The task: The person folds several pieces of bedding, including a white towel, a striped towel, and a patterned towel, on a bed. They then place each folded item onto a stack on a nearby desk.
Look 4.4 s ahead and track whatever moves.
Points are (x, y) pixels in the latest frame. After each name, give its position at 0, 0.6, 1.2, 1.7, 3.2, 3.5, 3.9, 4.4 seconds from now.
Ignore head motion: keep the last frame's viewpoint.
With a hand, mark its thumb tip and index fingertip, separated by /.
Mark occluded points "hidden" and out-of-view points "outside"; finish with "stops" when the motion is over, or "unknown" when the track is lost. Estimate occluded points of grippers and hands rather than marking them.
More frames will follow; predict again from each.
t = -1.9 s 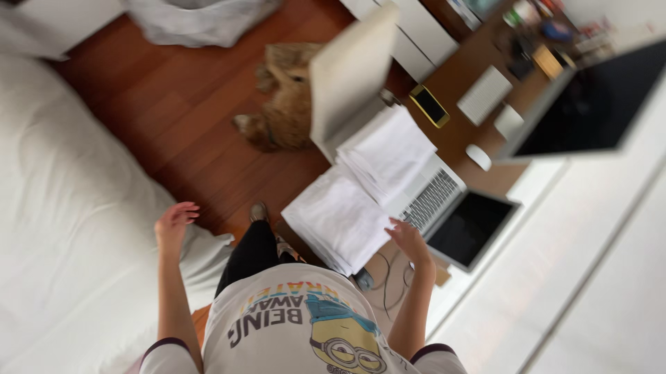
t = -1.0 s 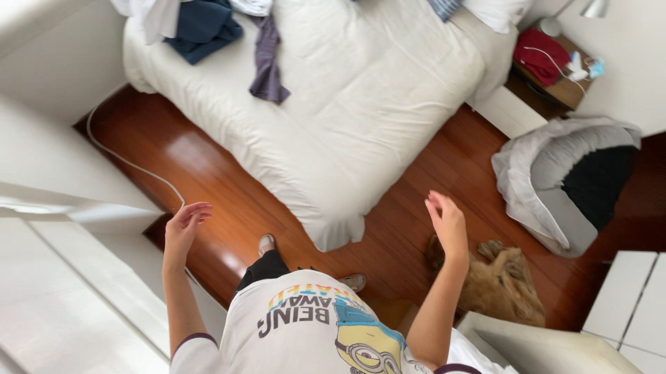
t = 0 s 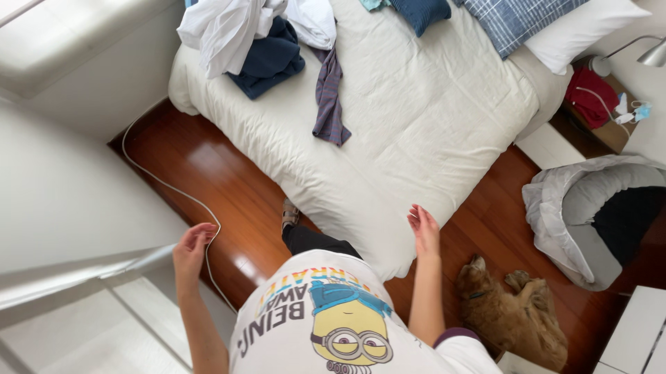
white striped pillowcase: (311, 22) (311, 22) (311, 22) (311, 22) (309, 16) (306, 23) (343, 58) (337, 45)
purple striped cloth: (330, 99) (330, 99) (330, 99) (330, 99) (330, 99) (332, 87) (334, 95) (343, 27)
left hand: (204, 232)/(210, 225) (221, 107)/(229, 103) outside (256, 23)/outside (264, 25)/(268, 1) (262, 26)/(267, 2) (257, 22)/outside (309, 24)/(316, 43)
right hand: (421, 208)/(415, 205) (347, 84)/(340, 86) (358, 67)/(353, 68) (280, 54)/(295, 52) (315, 25)/(323, 26) (311, 34)/(317, 35) (357, 56)/(370, 58) (301, 17)/outside

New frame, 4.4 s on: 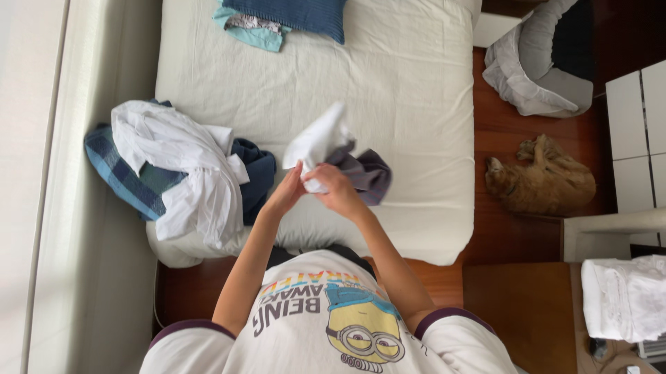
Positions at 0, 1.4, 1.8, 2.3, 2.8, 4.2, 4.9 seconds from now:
white striped pillowcase: (317, 143) (286, 243) (295, 202) (324, 202) (334, 260) (393, 252) (438, 160)
purple striped cloth: (364, 173) (324, 165) stops
left hand: (298, 165)/(311, 169) (282, 260)/(282, 248) (249, 232)/(249, 215) (227, 189)/(229, 207) (262, 241)/(259, 237) (345, 192)/(339, 195) (372, 157)/(368, 152)
right hand: (314, 190)/(312, 175) (347, 226)/(340, 203) (333, 225)/(324, 216) (444, 216)/(436, 223) (427, 289)/(417, 281) (502, 279)/(491, 278) (495, 217)/(493, 225)

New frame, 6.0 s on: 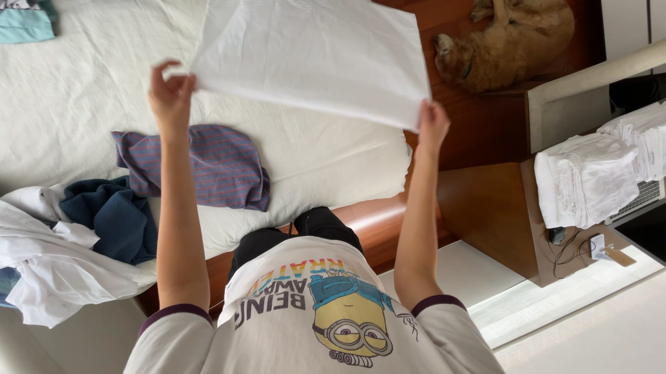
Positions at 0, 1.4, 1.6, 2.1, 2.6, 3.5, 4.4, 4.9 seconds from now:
white striped pillowcase: (312, 57) (303, 66) (297, 95) (295, 134) (295, 135) (298, 135) (308, 104) (299, 97)
left hand: (193, 75)/(180, 63) (195, 76)/(189, 77) (215, 131)/(207, 129) (227, 168)/(216, 162) (239, 114)/(238, 101) (274, 110)/(271, 80) (324, 102)/(309, 105) (286, 79)/(286, 86)
right hand: (423, 99)/(418, 106) (418, 96)/(416, 103) (373, 138)/(377, 145) (348, 173)/(358, 172) (355, 127)/(359, 120) (337, 186)/(346, 183) (310, 136)/(308, 139) (312, 112)/(312, 108)

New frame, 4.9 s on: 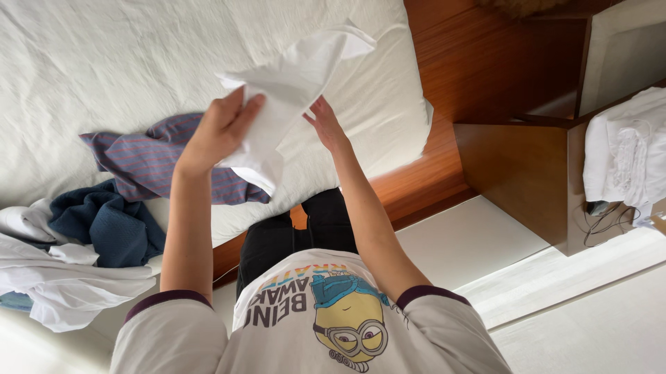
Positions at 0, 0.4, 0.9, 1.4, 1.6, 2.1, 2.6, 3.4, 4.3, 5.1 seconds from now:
white striped pillowcase: (286, 96) (264, 114) (283, 58) (289, 125) (288, 124) (287, 123) (288, 123) (290, 124) (303, 125) (306, 128)
left hand: (258, 103)/(261, 107) (181, 94)/(190, 103) (209, 100)/(209, 98) (242, 147)/(232, 142) (239, 124)/(225, 106) (229, 122)/(222, 97) (237, 136)/(254, 102) (299, 105)/(294, 96) (267, 145)/(262, 146) (278, 124)/(269, 124)
right hand: (307, 100)/(308, 89) (350, 105)/(346, 124) (371, 87)/(368, 94) (341, 135)/(355, 128) (344, 116)/(349, 106) (340, 109)/(349, 89) (333, 152)/(328, 106) (294, 146)/(301, 145) (330, 150)/(334, 153) (329, 131)/(338, 134)

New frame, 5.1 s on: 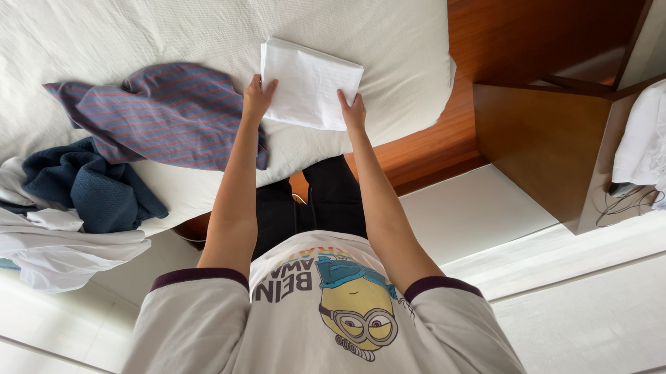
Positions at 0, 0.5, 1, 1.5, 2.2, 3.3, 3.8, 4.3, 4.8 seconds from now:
white striped pillowcase: (309, 85) (324, 130) (350, 272) (463, 321) (485, 287) outside outside outside outside
left hand: (276, 79)/(266, 79) (285, 132)/(278, 120) (341, 333)/(360, 327) (403, 321)/(411, 270) (472, 281)/(475, 260) outside outside outside outside
right hand: (335, 90)/(346, 93) (364, 133)/(375, 128) (376, 239)/(376, 228) outside/(507, 356) (491, 321)/(508, 304) outside outside outside outside

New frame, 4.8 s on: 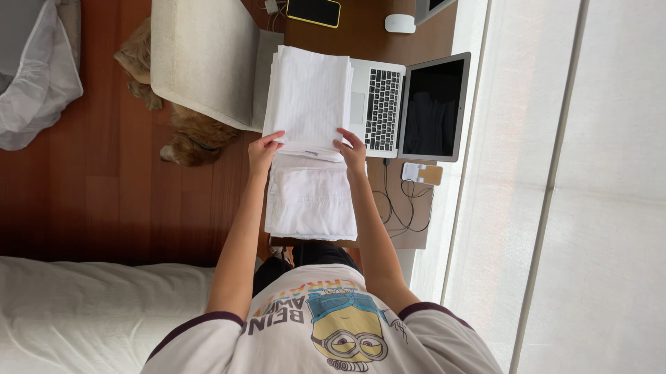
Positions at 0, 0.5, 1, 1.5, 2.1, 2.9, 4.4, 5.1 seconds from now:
left hand: (276, 141)/(282, 132) (313, 125)/(307, 97) (321, 134)/(305, 92) (271, 158)/(269, 143) outside/(186, 370) outside outside outside
right hand: (335, 143)/(339, 131) (315, 94)/(320, 72) (307, 91)/(318, 72) (313, 160)/(319, 133) (299, 229)/(296, 213) outside outside outside

